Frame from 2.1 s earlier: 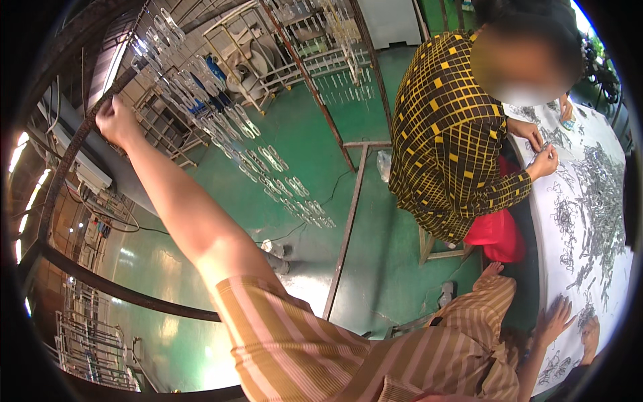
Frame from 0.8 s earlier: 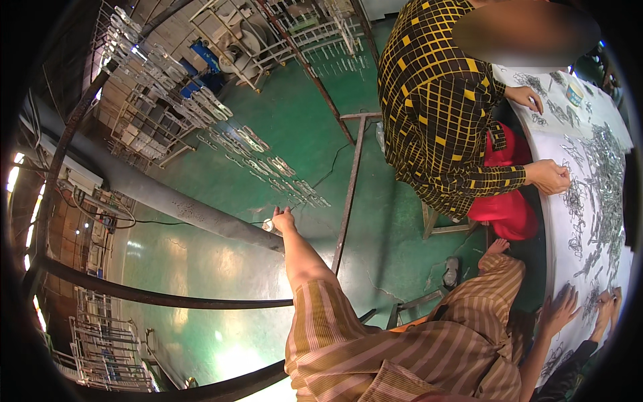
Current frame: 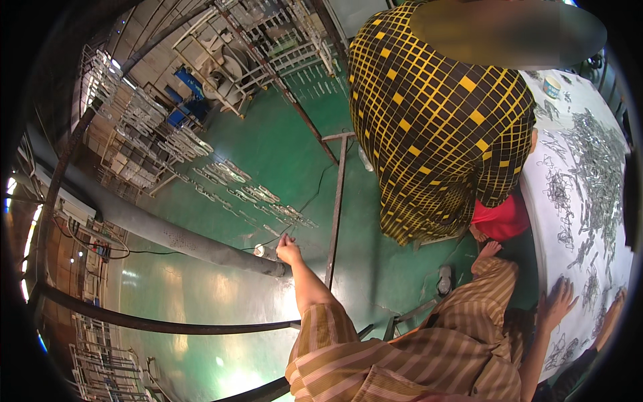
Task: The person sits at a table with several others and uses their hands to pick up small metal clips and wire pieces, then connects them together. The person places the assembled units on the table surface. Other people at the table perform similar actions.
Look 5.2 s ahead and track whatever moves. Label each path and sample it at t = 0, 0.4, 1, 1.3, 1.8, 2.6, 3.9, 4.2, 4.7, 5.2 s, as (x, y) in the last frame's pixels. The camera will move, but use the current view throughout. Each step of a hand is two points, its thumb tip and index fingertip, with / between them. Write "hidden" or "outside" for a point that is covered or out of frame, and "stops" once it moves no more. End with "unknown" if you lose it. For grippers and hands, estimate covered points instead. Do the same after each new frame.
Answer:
linked metal clips and wire hooks: hidden hidden hidden hidden hidden hidden (585, 261) (587, 261) (570, 283) (564, 291)
left hand: (287, 236)/(285, 233) (289, 246)/(287, 243) (435, 266)/(437, 263) (474, 269)/(478, 267) (475, 273)/(480, 271) (494, 271)/(499, 270) (501, 293)/(508, 295) (501, 292)/(509, 293) (544, 292)/(546, 294) (550, 303)/(549, 305)
right hand: (549, 296)/(566, 279) (545, 295)/(564, 276) (544, 292)/(563, 281) (539, 292)/(560, 283) (537, 295)/(556, 284) (560, 285)/(571, 281) (578, 264)/(578, 263) (579, 265)/(582, 261) (567, 287)/(564, 286) (566, 294)/(562, 295)

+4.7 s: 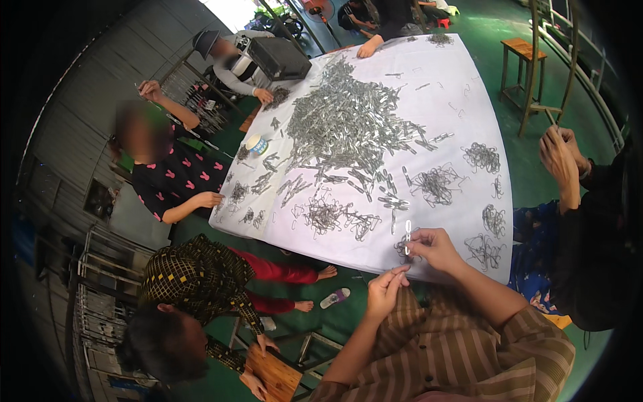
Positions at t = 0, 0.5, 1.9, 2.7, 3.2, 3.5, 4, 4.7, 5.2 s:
linked metal clips and wire hooks: (408, 237) (410, 251) (415, 215) (396, 228) (374, 253) (364, 266) (399, 278) (416, 283) (418, 278)
flat silver metal clip: hidden hidden hidden hidden (397, 206) (397, 206) (405, 218) (411, 258) (416, 266)
thin wire hook: hidden hidden (374, 219) (385, 216) (369, 233) (361, 253) (398, 274) (415, 279) hidden
left hand: (400, 275)/(406, 268) (413, 274)/(418, 270) (373, 217)/(371, 220) (384, 220)/(382, 220) (362, 232)/(359, 232) (355, 255)/(350, 252) (393, 277)/(391, 274) (412, 280)/(410, 279) (420, 286)/(417, 284)
right hand: (408, 244)/(407, 245) (410, 255)/(411, 256) (417, 226)/(417, 222) (398, 237)/(400, 235) (408, 207)/(409, 202) (403, 205)/(405, 199) (401, 217)/(404, 214) (412, 258)/(416, 252) (417, 268)/(422, 263)

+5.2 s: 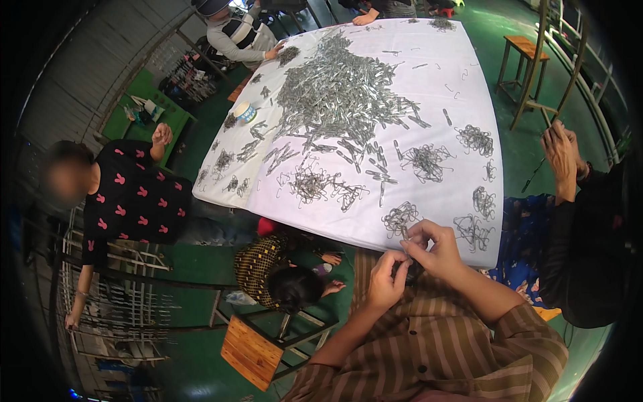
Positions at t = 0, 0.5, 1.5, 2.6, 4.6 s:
linked metal clips and wire hooks: (406, 253) (406, 251) (408, 260) (404, 257) (413, 266)
flat silver metal clip: (405, 240) (405, 248) (408, 257) (403, 254) hidden
thin wire hook: hidden hidden (356, 213) (359, 211) (416, 262)
left hand: (407, 262)/(404, 260) (357, 209)/(354, 196) (351, 215)/(350, 213) (360, 213)/(359, 218) (413, 262)/(409, 259)
right hand: (406, 243)/(410, 237) (407, 258)/(410, 253) (410, 263)/(414, 258) (406, 261)/(409, 258) (398, 213)/(397, 207)

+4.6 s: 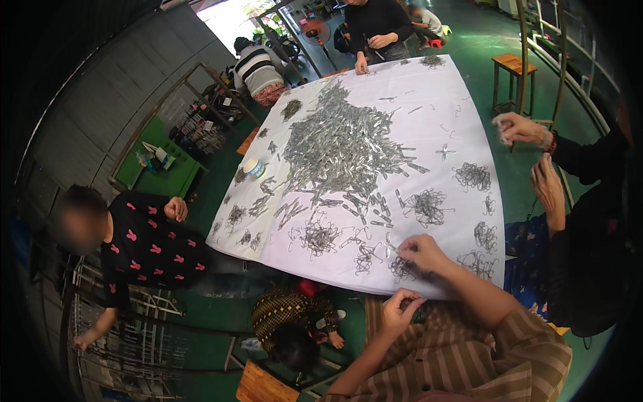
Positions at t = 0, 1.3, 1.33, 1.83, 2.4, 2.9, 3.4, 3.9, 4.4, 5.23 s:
linked metal clips and wire hooks: (420, 304) (406, 287) (407, 287) (402, 292) (403, 295) stops
flat silver metal clip: (393, 248) (406, 283) (406, 284) (402, 289) hidden hidden hidden hidden hidden hidden
right hand: (402, 256)/(401, 250) (410, 288)/(411, 280) (410, 288)/(411, 281) (407, 297)/(410, 291) (409, 299)/(411, 295) (409, 300)/(412, 296) stops

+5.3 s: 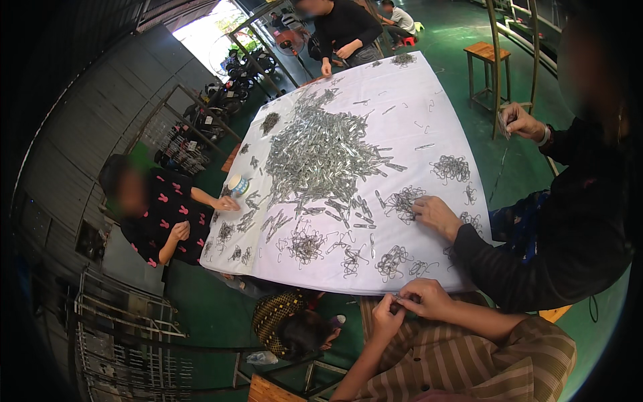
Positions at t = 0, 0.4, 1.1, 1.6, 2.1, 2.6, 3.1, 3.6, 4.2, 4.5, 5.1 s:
thin wire hook: hidden hidden hidden hidden hidden hidden hidden hidden hidden (363, 249) (371, 268)
left hand: (406, 302)/(399, 301) (405, 302)/(397, 301) (406, 304)/(399, 302) (397, 303)/(394, 296) (350, 266)/(352, 261) (344, 255)/(345, 254) (344, 254)/(345, 254) (344, 250)/(343, 249) (359, 261)/(361, 258) (356, 255)/(356, 255) (364, 265)/(364, 265)

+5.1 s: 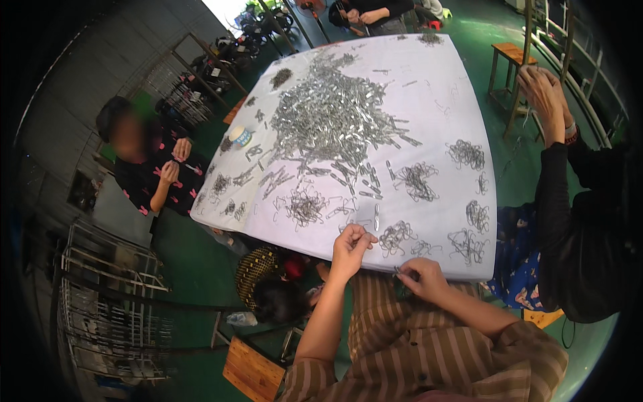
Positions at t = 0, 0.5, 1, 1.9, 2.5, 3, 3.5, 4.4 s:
linked metal clips and wire hooks: (397, 272) (396, 270) (398, 275) (394, 272) (391, 267) (394, 263) (393, 260) (388, 259)
flat silver metal clip: (377, 216) (377, 216) (377, 216) (378, 233) (387, 259) stops
thin wire hook: (374, 240) (393, 265) (397, 269) (393, 266) hidden hidden hidden hidden
thin wire hook: hidden hidden hidden hidden hidden hidden (348, 230) (384, 252)
left hand: (367, 235)/(367, 235) (390, 263)/(388, 261) (392, 271)/(390, 269) (388, 269)/(386, 267) (391, 270)/(388, 267) (348, 248)/(349, 244) (346, 240)/(346, 239) (383, 252)/(379, 250)
right hand: (401, 276)/(404, 272) (399, 276)/(402, 271) (394, 233)/(400, 230) (379, 238)/(381, 234) (389, 257)/(392, 252) (393, 266)/(398, 260) stops

